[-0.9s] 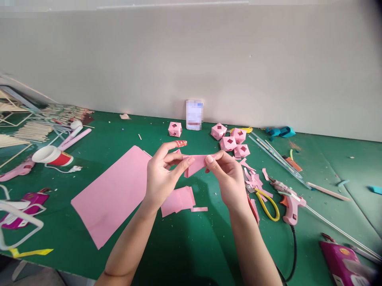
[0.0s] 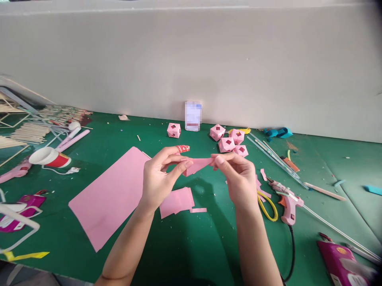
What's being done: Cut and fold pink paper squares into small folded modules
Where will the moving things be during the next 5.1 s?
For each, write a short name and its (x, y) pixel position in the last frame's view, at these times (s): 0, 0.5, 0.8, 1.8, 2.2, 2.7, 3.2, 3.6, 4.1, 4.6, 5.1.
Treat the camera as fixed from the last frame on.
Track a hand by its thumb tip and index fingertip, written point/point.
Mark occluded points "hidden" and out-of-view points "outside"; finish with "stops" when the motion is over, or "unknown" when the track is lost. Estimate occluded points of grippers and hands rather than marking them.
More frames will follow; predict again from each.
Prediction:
right hand: (217, 157)/(216, 161) (220, 156)/(212, 155) (209, 163)/(209, 164) (212, 162)/(208, 159) (212, 164)/(211, 160) (214, 164)/(215, 171) (215, 161)/(214, 169) (213, 161)/(212, 166) (207, 164)/(206, 169) (199, 166)/(200, 171) (196, 167)/(197, 175)

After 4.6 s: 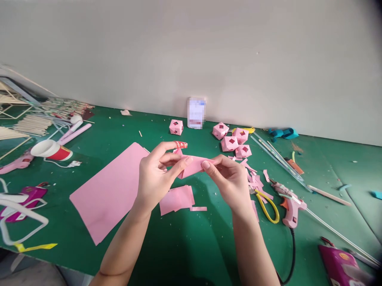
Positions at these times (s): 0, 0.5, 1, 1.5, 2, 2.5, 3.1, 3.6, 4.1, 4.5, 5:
small pink paper square being folded: (193, 165) (193, 165) (194, 162) (194, 161) (188, 159) (187, 156) (192, 158) (189, 166) (193, 168) stops
left hand: (191, 160)/(182, 150) (192, 159)/(184, 148) (192, 158)/(182, 146) (189, 156)/(179, 144) (185, 154)/(174, 139) (181, 150)/(166, 131) (193, 164)/(180, 131) (195, 165)/(198, 151) (191, 169)/(194, 154) (190, 167)/(192, 155) (186, 161)/(193, 149)
right hand: (203, 165)/(203, 170) (199, 165)/(199, 173) (192, 165)/(193, 174) (186, 165)/(188, 175) (182, 167)/(180, 174) (183, 168)/(184, 176) (209, 162)/(207, 167) (202, 166)/(199, 167) (210, 166)/(207, 168) (204, 168)/(202, 164) (200, 170)/(198, 173)

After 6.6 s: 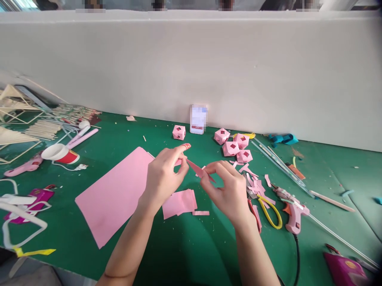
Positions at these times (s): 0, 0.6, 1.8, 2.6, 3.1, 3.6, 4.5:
small pink paper square being folded: (197, 169) (199, 168) (195, 177) (191, 169) (190, 168) (186, 168) (205, 177)
left hand: (182, 159)/(189, 147) (191, 160)/(187, 145) (191, 161)/(181, 147) (187, 155)/(184, 146) (184, 154)/(184, 147) (179, 154)/(179, 147) (205, 181)/(202, 178)
right hand: (208, 173)/(206, 177) (210, 167)/(208, 172) (197, 172)/(197, 175) unknown

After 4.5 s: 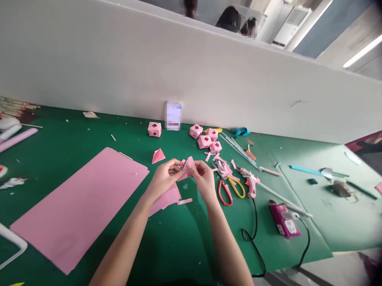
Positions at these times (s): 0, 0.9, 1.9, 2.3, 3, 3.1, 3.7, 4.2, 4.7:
small pink paper square being folded: (187, 168) (179, 171) (179, 172) (180, 172) (178, 173) (178, 173) (179, 173) (182, 176) (182, 178)
left hand: (188, 170)/(185, 169) (178, 169)/(173, 166) (179, 171)/(175, 165) stops
right hand: (188, 166)/(188, 168) (180, 173)/(180, 168) (182, 173)/(182, 169) (181, 172)/(182, 170) (180, 173)/(180, 173) (180, 173)/(181, 173) (181, 173)/(181, 175) stops

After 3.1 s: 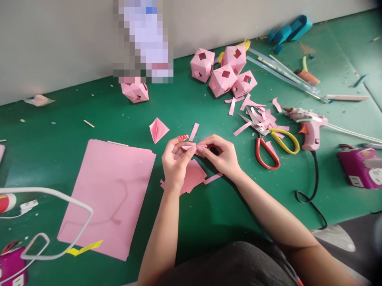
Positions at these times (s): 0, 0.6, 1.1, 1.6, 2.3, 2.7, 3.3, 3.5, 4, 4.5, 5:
small pink paper square being folded: (194, 149) (195, 149) (201, 152) (202, 154) (201, 155) (200, 153) stops
left hand: (196, 147)/(186, 139) (196, 148)/(185, 137) (197, 148)/(187, 139) (196, 148)/(186, 141) (195, 147)/(185, 135) (189, 146)/(179, 132) (193, 147)/(183, 139) (191, 146)/(181, 141) (194, 147)/(182, 136) (190, 145)/(183, 138) (195, 147)/(186, 139)
right hand: (197, 149)/(197, 147) (198, 149)/(199, 149) (198, 149)/(200, 149) (199, 148)/(202, 151) (199, 147)/(202, 151) (197, 150)/(199, 146) (197, 150)/(199, 144) (197, 151)/(200, 144) (197, 150)/(198, 146) (200, 146)/(203, 136) (200, 148)/(202, 139)

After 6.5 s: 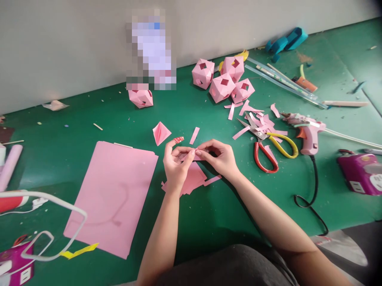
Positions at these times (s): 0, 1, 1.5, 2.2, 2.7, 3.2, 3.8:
left hand: (194, 150)/(182, 140) (196, 152)/(184, 136) (195, 149)/(174, 133) (193, 148)/(175, 133) (194, 149)/(181, 135) (195, 151)/(184, 141) (195, 150)/(188, 141)
right hand: (196, 152)/(197, 150) (197, 152)/(197, 153) (197, 152)/(197, 149) (204, 145)/(201, 140) (199, 149)/(199, 153) (202, 150)/(202, 153) (198, 150)/(198, 154)

